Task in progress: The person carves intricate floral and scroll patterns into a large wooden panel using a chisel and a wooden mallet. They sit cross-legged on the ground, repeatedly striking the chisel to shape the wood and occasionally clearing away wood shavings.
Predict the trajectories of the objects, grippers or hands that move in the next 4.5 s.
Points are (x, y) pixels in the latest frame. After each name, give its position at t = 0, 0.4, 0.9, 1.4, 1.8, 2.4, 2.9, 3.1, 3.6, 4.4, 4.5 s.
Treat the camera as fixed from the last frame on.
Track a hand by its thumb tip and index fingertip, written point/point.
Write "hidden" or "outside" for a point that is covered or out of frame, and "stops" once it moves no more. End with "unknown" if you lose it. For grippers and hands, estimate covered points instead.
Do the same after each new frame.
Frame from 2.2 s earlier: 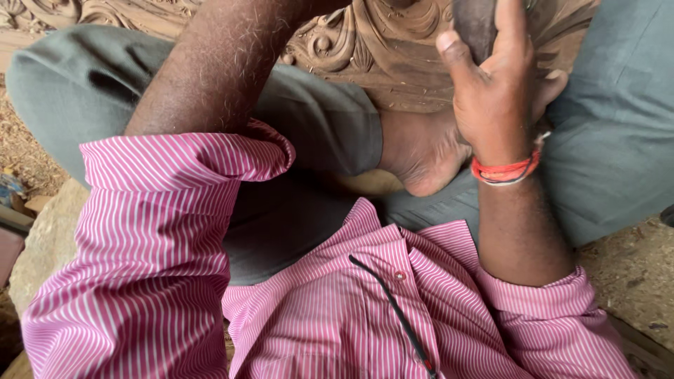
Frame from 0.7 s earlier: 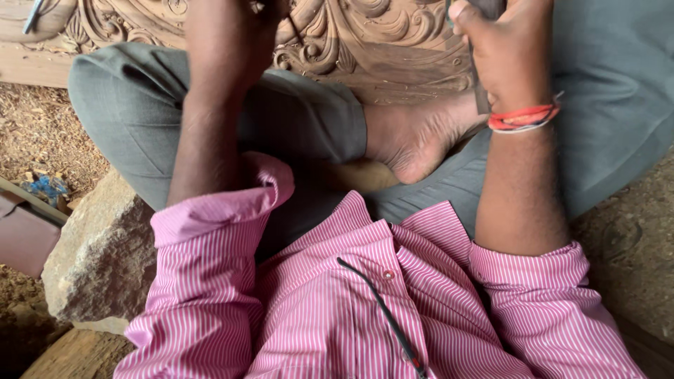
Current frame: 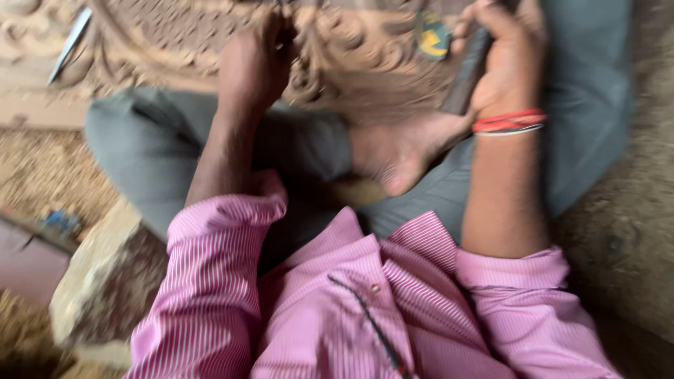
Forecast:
dark wooden mallet bar: (479, 44) (540, 33) (491, 28) (461, 20) outside outside (417, 12) (368, 37) (345, 30) (416, 43) (417, 44)
thin dark steel chisel: (282, 19) (258, 61) (285, 43) (274, 28) (318, 94) (459, 208) (450, 157) (435, 133) (342, 94) (267, 87) (249, 86)
left hand: (283, 37)/(280, 26) (258, 54)/(255, 40) (291, 46)/(283, 39) (278, 30)/(269, 20) (316, 98)/(323, 95) (470, 201)/(477, 187) (468, 174)/(452, 130) (448, 149)/(436, 98) (354, 118)/(337, 78) (263, 84)/(253, 77) (255, 87)/(243, 82)
right hand: outside outside outside (438, 18)/(452, 7) (459, 8)/(469, 2) outside (422, 59)/(423, 51) (397, 75)/(396, 67) (363, 67)/(351, 58) (388, 78)/(397, 70) (389, 78)/(399, 70)

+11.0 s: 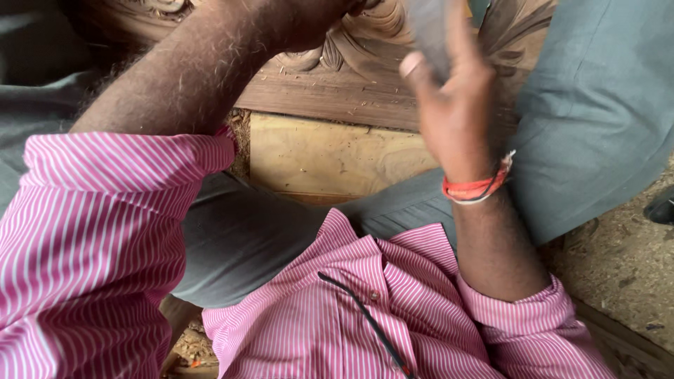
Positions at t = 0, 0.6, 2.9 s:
dark wooden mallet bar: (430, 37) (451, 46) (80, 78)
thin dark steel chisel: hidden (219, 44) (207, 69)
left hand: (335, 20)/(354, 7) (218, 35)/(210, 31) (248, 71)/(233, 70)
right hand: (409, 60)/outside (419, 60)/outside (246, 40)/(194, 28)

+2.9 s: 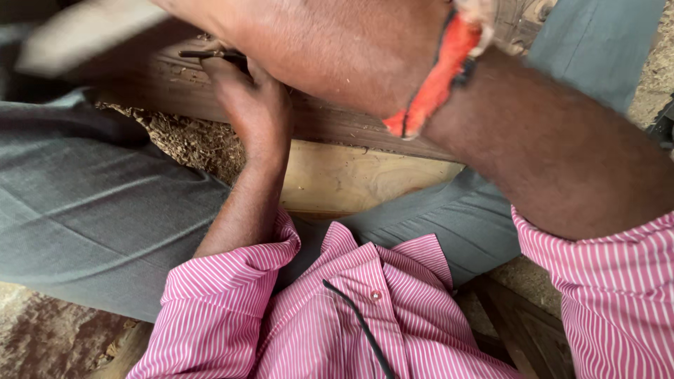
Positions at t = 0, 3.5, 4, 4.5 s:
dark wooden mallet bar: (111, 37) hidden hidden (462, 71)
thin dark steel chisel: (216, 54) hidden (304, 38) (295, 40)

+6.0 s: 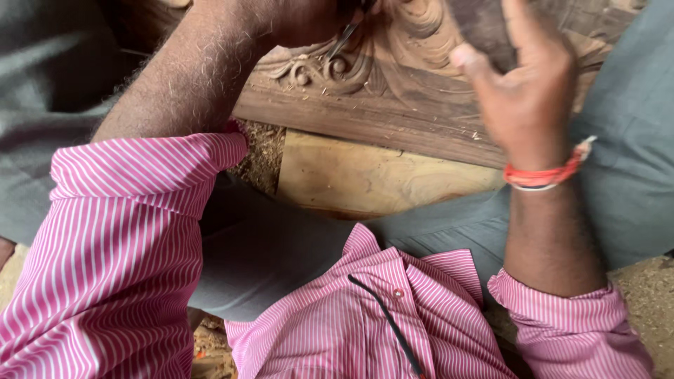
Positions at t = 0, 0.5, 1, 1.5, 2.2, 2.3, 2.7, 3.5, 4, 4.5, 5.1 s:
dark wooden mallet bar: (484, 29) (522, 18) (527, 16) (506, 7) outside outside outside outside outside outside outside
thin dark steel chisel: hidden hidden hidden (332, 18) (392, 133) (427, 142) (526, 154) (419, 120) (49, 18) outside outside
right hand: (482, 50)/(506, 6) (462, 36)/(490, 25) (486, 23)/outside (478, 26)/(526, 21) outside outside (411, 42)/(441, 1) (419, 36)/outside (431, 24)/outside (440, 24)/outside (442, 20)/outside

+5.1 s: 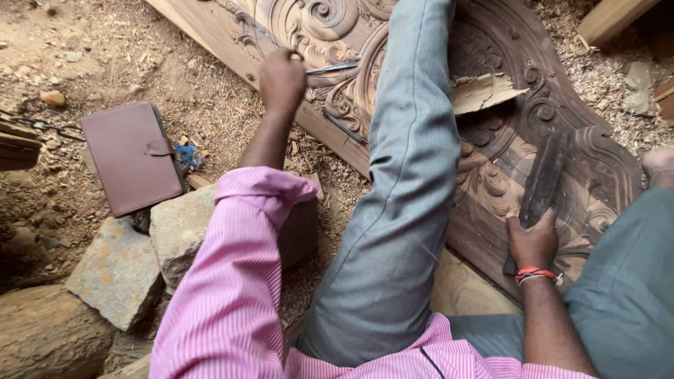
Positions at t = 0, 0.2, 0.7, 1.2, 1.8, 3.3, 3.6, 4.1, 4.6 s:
dark wooden mallet bar: (539, 192) (543, 189) (541, 186) (538, 200) (540, 198) (536, 199) (537, 199) (566, 204) (558, 177)
thin dark steel chisel: (296, 58) (292, 72) (315, 101) (276, 146) (449, 163) (420, 159) (422, 156) (433, 174) (443, 163)
left hand: (294, 61)/(297, 64) (288, 55)/(294, 58) (318, 101)/(323, 100) (268, 134)/(264, 122) (449, 160)/(450, 150) (426, 161)/(425, 155) (428, 160)/(429, 153) (436, 177)/(438, 172) (445, 162)/(447, 148)
right hand: (509, 215)/(541, 210) (510, 214)/(546, 208) (509, 212)/(541, 208) (506, 220)/(536, 215) (511, 223)/(543, 211) (506, 222)/(548, 206) (513, 224)/(539, 212) (542, 207)/(561, 201) (536, 182)/(544, 176)

